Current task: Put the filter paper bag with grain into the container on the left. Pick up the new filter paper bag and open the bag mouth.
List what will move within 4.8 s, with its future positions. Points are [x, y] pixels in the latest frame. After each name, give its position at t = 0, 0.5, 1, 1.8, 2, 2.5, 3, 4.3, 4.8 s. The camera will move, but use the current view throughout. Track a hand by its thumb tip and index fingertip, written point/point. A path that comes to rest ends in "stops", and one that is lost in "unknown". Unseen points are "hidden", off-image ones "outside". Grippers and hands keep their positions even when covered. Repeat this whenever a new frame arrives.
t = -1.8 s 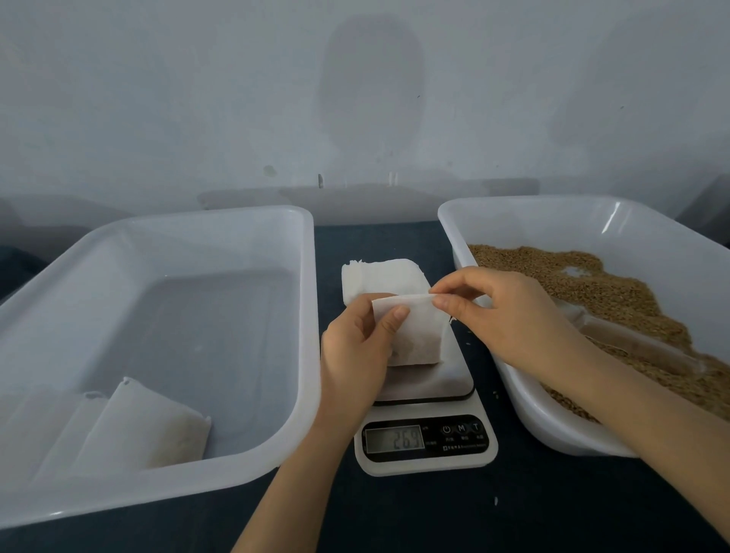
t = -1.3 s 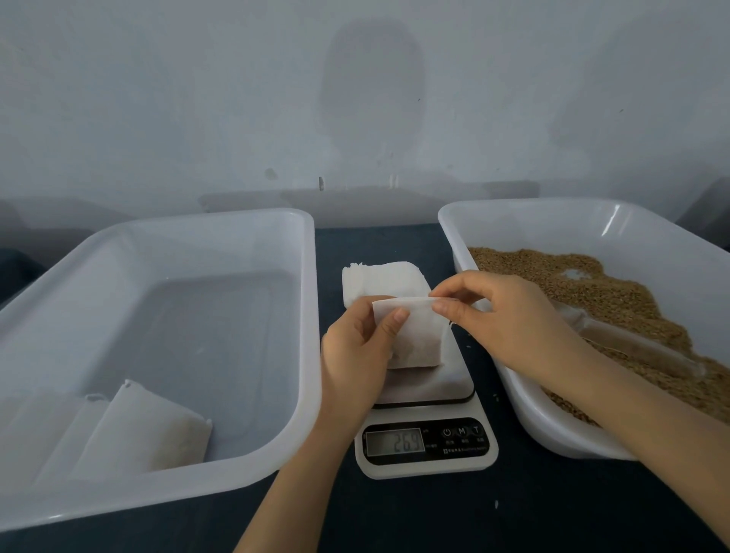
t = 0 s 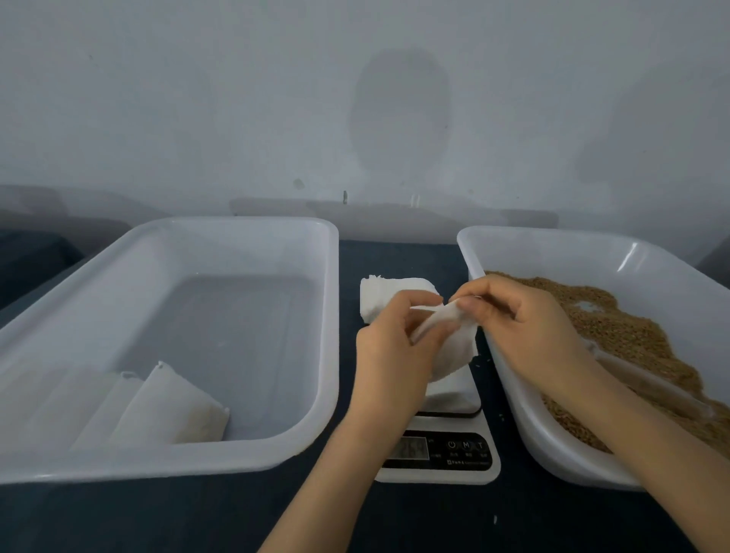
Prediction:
white filter paper bag with grain: [449, 342] [325, 320] [206, 400] [200, 392] stops
white drawstring filter paper bag: hidden hidden hidden hidden hidden hidden [385, 234] [498, 347] [472, 336]
empty white filter paper bag: hidden hidden hidden hidden hidden hidden hidden [421, 259] [393, 284]
left hand: [453, 317]/[445, 302] [306, 294]/[294, 309] [201, 375]/[200, 381] [399, 283]/[400, 280] [402, 310]/[396, 299] [388, 298]/[383, 300] [363, 236]/[360, 233] [465, 328]/[475, 332] [440, 319]/[451, 320]
right hand: [457, 299]/[447, 304] [477, 283]/[450, 291] [478, 285]/[454, 294] [482, 294]/[466, 297] [483, 294]/[468, 298] [478, 295]/[461, 300] [478, 295]/[460, 298] [423, 246]/[421, 252] [418, 240]/[418, 229]

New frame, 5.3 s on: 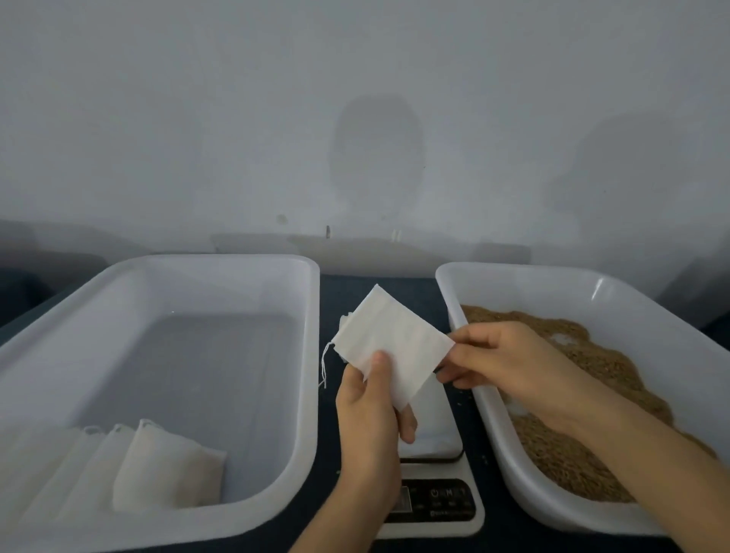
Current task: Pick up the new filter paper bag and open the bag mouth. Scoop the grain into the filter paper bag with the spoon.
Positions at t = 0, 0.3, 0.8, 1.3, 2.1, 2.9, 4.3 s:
white drawstring filter paper bag: [392, 344] [428, 369] [416, 384] [424, 341] [416, 356] [417, 362] [397, 364]
clear plastic scoop: [589, 398] [589, 398] [589, 398] [589, 398] [589, 398] [589, 398] [555, 384]
left hand: [381, 352]/[392, 347] [405, 369]/[410, 362] [399, 361]/[400, 363] [438, 363]/[423, 358] [412, 356]/[416, 367] [378, 346]/[370, 334] [417, 367]/[401, 330]
right hand: [437, 342]/[423, 346] [425, 313]/[412, 299] [427, 355]/[415, 348] [436, 327]/[450, 337] [423, 341]/[440, 346] [443, 350]/[440, 359] [564, 389]/[577, 403]

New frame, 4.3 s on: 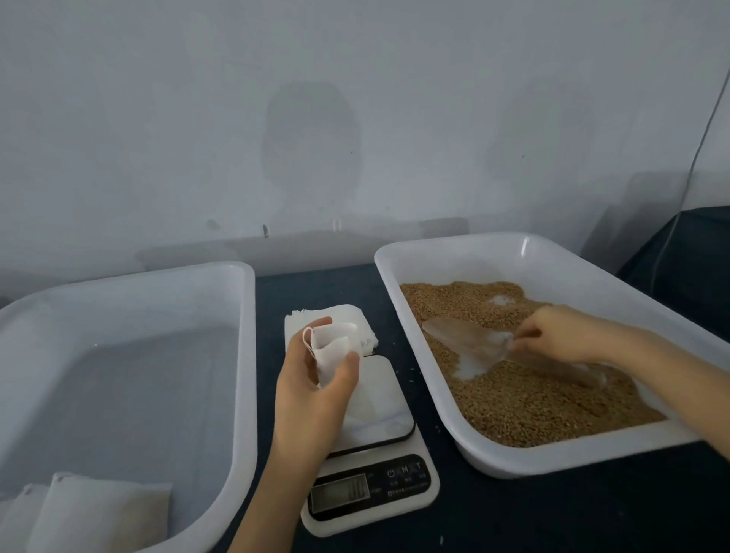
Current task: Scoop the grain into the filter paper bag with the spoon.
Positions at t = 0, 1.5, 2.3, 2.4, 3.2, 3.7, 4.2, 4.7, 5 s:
white drawstring filter paper bag: [335, 356] [349, 362] [360, 360] [359, 362] [355, 366] stops
clear plastic scoop: [493, 344] [524, 360] [439, 309] [432, 311] [407, 308] [372, 294] [423, 252] [519, 353] [508, 370]
left hand: [355, 355]/[335, 322] [368, 361]/[342, 324] [377, 366]/[363, 322] [380, 365]/[368, 328] [387, 368]/[367, 335] [376, 358]/[347, 323] [373, 359]/[347, 321] [376, 360]/[350, 325] [377, 359]/[347, 327]
right hand: [503, 348]/[517, 357] [551, 385]/[557, 368] [479, 311]/[462, 287] [473, 311]/[454, 286] [439, 296]/[420, 265] [397, 272]/[385, 250] [461, 227]/[460, 203] [545, 339]/[545, 320] [529, 375]/[528, 351]

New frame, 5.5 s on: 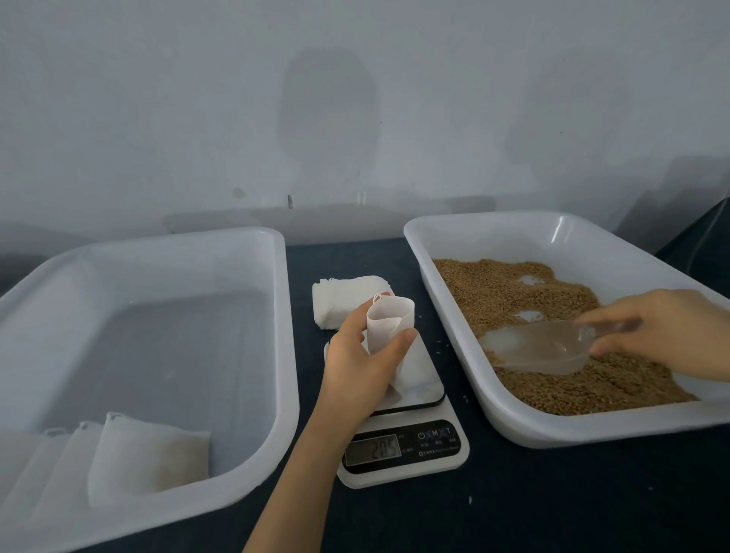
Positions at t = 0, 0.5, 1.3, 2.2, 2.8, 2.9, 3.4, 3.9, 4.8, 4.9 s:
clear plastic scoop: [550, 345] [550, 350] [523, 275] [413, 275] [395, 264] [415, 242] [502, 305] [510, 312] [528, 304] [535, 302]
left hand: [412, 325]/[383, 289] [410, 327]/[385, 291] [412, 321]/[391, 294] [419, 323]/[397, 296] [418, 324]/[398, 294] [415, 323]/[394, 289] [416, 322]/[397, 293] [414, 323]/[393, 291] stops
right hand: [591, 358]/[568, 325] [575, 355]/[549, 328] [574, 281]/[549, 248] [475, 253]/[459, 223] [466, 231]/[453, 209] [489, 209]/[484, 181] [531, 303]/[539, 291] [533, 310]/[537, 295] [554, 314]/[558, 289] [560, 315]/[563, 288]

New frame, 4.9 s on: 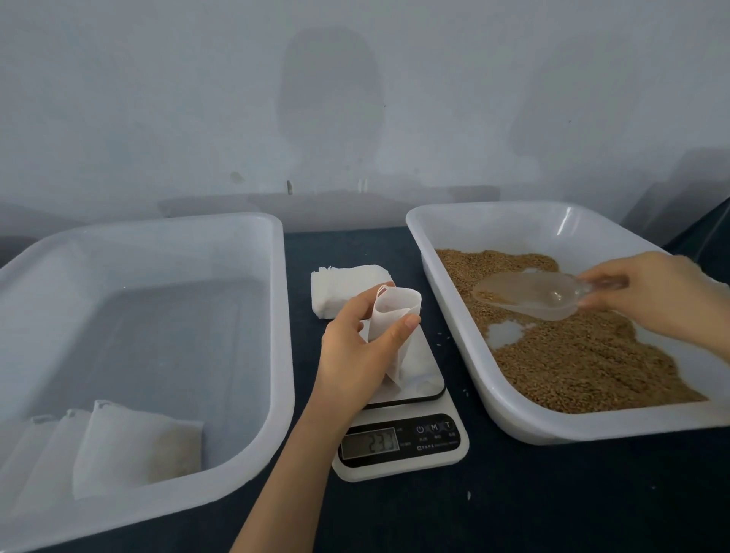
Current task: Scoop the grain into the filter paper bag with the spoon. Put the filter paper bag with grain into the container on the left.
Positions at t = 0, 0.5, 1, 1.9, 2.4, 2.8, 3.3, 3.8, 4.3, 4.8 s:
white drawstring filter paper bag: [394, 319] [398, 321] [395, 321] [399, 323] [398, 326] [393, 337] [390, 310] [390, 328] stops
clear plastic scoop: [543, 294] [501, 262] [438, 267] [512, 284] [577, 317] stops
left hand: [413, 312]/[392, 280] [420, 311]/[401, 287] [417, 311]/[398, 281] [411, 310]/[396, 276] [413, 309]/[398, 280] [373, 299]/[391, 279] [362, 297]/[369, 302] [373, 300]/[366, 296] [369, 301]/[370, 301] [364, 300]/[369, 301]
right hand: [566, 308]/[570, 281] [559, 263]/[536, 226] [502, 252]/[488, 214] [537, 299]/[549, 291] [491, 263]/[483, 242] [385, 316]/[386, 312] [403, 287]/[400, 267] [401, 300]/[402, 304] stops

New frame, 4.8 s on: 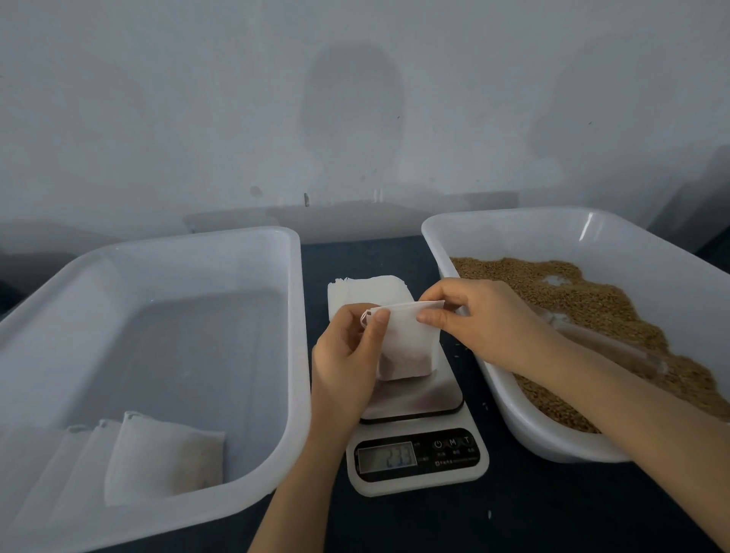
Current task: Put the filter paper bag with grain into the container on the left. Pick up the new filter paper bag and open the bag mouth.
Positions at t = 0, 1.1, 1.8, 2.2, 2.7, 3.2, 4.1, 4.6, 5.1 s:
white drawstring filter paper bag: [405, 340] [404, 341] [412, 326] [419, 341] [187, 377] [198, 434] [177, 394] stops
empty white filter paper bag: hidden hidden hidden hidden hidden hidden hidden [363, 228] [428, 301]
left hand: [379, 312]/[383, 313] [392, 316]/[392, 312] [407, 321]/[406, 314] [413, 306]/[413, 293] [182, 342]/[187, 352] [175, 434]/[179, 412] [379, 307]/[383, 291] [350, 224]/[347, 238] [430, 301]/[416, 287]
right hand: [418, 312]/[416, 312] [415, 316]/[416, 314] [422, 299]/[420, 298] [428, 301]/[410, 300] [441, 269]/[424, 280] [450, 268]/[435, 280] [465, 250]/[453, 257] [467, 248]/[450, 253] [438, 259]/[428, 271]

